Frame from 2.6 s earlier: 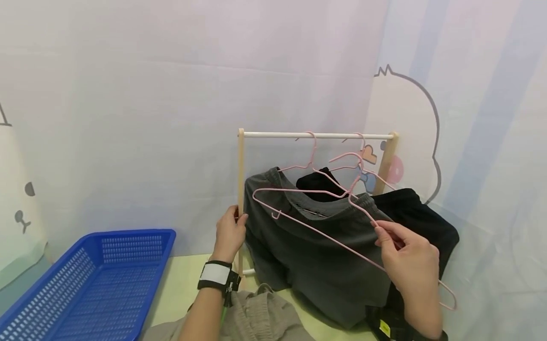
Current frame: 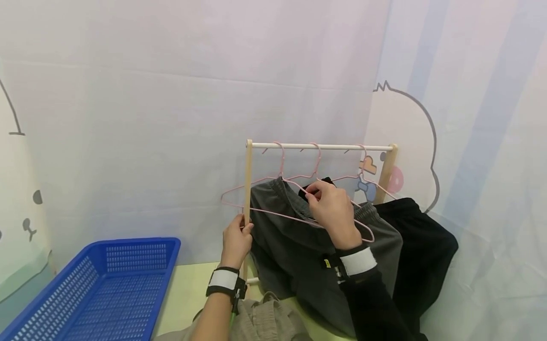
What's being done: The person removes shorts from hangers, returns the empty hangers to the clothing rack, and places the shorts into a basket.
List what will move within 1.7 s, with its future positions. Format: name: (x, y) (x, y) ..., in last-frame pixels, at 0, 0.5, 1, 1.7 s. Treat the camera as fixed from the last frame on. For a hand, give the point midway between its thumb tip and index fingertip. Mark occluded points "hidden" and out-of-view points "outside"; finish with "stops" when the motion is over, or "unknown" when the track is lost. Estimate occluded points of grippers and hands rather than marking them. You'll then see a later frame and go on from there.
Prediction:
right hand: (310, 192) (311, 196) (316, 196) (293, 241)

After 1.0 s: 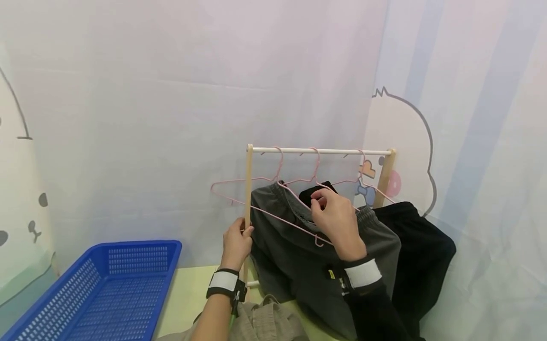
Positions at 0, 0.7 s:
right hand: (315, 199) (292, 244)

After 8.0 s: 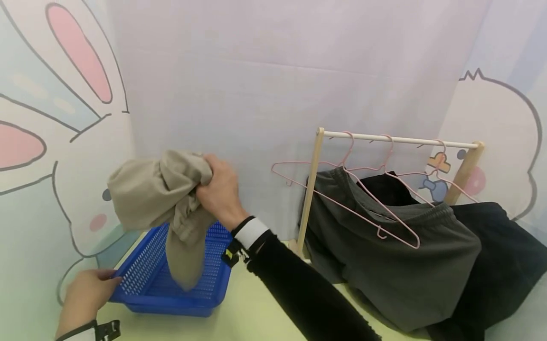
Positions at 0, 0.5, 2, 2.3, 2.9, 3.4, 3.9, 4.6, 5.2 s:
khaki shorts: (169, 201) (172, 263) (190, 263) stops
right hand: (204, 172) (191, 233) (233, 227) (270, 227) (347, 233) (407, 230) (451, 227) stops

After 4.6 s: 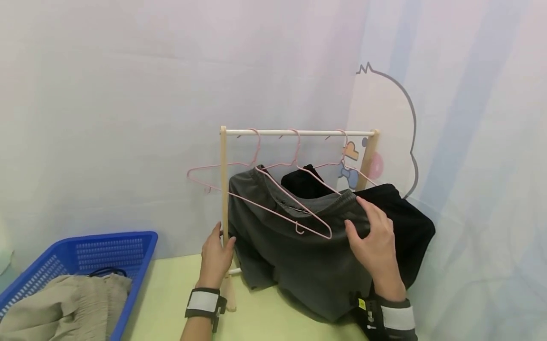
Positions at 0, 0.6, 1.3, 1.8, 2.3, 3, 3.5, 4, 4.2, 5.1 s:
dark gray shorts: (301, 249) (299, 246) (297, 243) (301, 245) (303, 257) (318, 285) (330, 298) (336, 312) (335, 309) (305, 298)
pink wire hanger: (295, 166) (293, 166) (299, 162) (305, 164) (314, 185) (332, 218) (350, 231) (345, 246) (343, 241) (295, 220)
left hand: (229, 230) (235, 232) (236, 232) (236, 232) (235, 231) (236, 232) (236, 232) (236, 232) (235, 231) (222, 216)
right hand: (354, 211) (357, 212) (361, 211) (373, 215) (386, 237) (412, 274) (430, 298) (436, 308) (431, 302) (387, 260)

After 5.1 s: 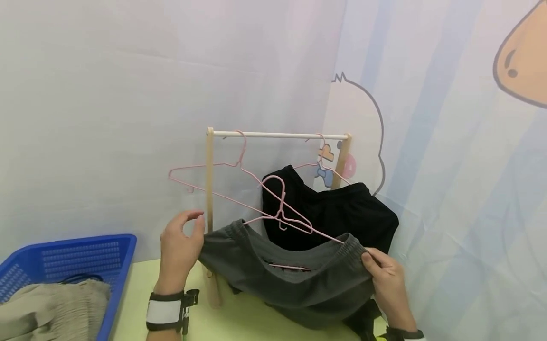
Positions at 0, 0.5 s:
dark gray shorts: (292, 287) (279, 288)
pink wire hanger: (279, 217) (263, 207)
right hand: (360, 250) (353, 234)

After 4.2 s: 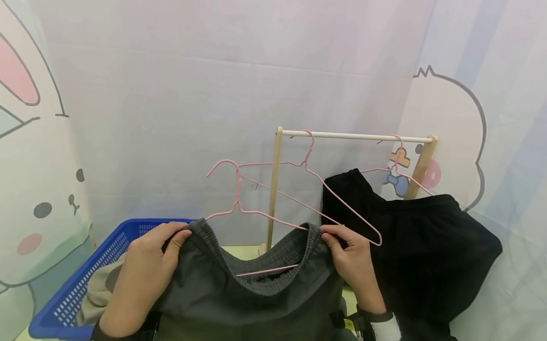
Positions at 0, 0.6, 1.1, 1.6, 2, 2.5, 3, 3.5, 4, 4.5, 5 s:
dark gray shorts: (250, 303) (246, 304) (244, 304) stops
pink wire hanger: (238, 208) (233, 211) (229, 214) (226, 216) (219, 219) (224, 219) (232, 223) stops
left hand: (195, 228) (195, 227) (199, 228) (200, 227) (202, 226) (206, 226) (213, 228) stops
right hand: (323, 231) (319, 233) (317, 234) (313, 237) (307, 240) (308, 237) (295, 239) (294, 242) (299, 242) (302, 244) (309, 246)

